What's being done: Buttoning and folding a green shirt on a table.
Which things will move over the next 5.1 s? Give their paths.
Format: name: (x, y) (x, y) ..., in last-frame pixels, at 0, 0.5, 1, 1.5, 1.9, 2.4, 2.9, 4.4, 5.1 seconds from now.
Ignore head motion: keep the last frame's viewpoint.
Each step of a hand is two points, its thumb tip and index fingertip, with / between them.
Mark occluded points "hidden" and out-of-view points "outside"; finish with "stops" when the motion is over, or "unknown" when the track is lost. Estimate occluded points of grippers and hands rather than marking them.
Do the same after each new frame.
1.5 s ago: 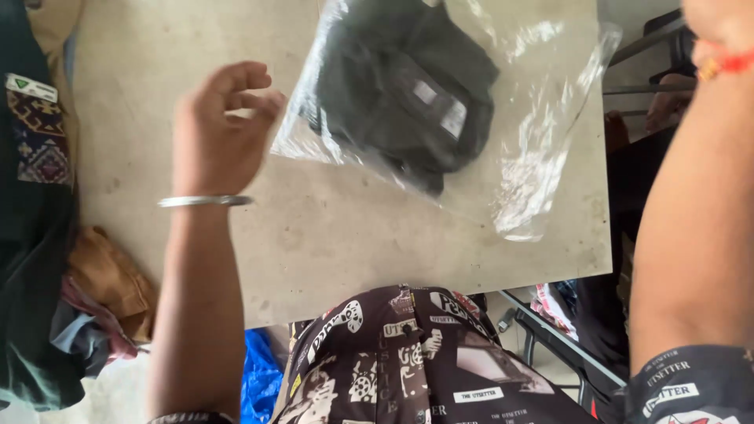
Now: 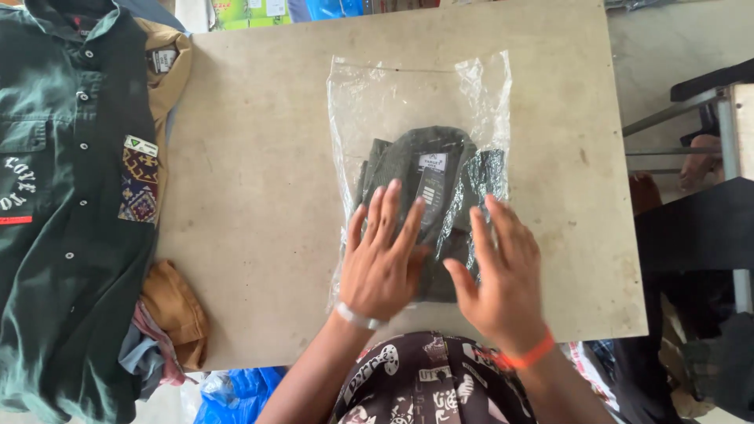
folded dark green shirt in clear plastic bag: (422, 206) (422, 205) (422, 203) (428, 204) (427, 204) (425, 199) (420, 204) (415, 228) (407, 241)
left hand: (422, 250)/(413, 198) (421, 230)/(413, 187) (422, 225)/(414, 182) (427, 193)/(414, 151) (425, 190)/(413, 150) (426, 182)/(412, 141) (421, 189)/(407, 146) (342, 292)/(320, 267) (355, 306)/(347, 278)
right hand: (446, 260)/(472, 209) (430, 238)/(441, 199) (435, 234)/(446, 193) (438, 202)/(447, 166) (438, 200)/(445, 165) (436, 192)/(443, 157) (433, 200)/(442, 165) (507, 298)/(527, 271) (527, 331)/(478, 283)

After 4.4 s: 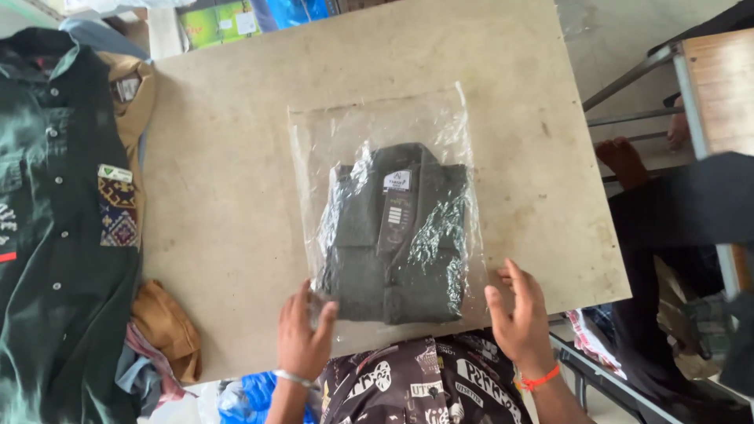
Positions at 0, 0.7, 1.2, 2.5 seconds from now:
folded dark green shirt in clear plastic bag: (392, 226) (384, 241) (415, 234) (476, 295)
left hand: (325, 299)/(302, 277) (338, 312)/(330, 284) (398, 338)/(366, 282) (303, 277)/(313, 292)
right hand: (489, 287)/(508, 257) (506, 320)/(458, 275) (493, 329)/(474, 322) (540, 357)/(543, 339)

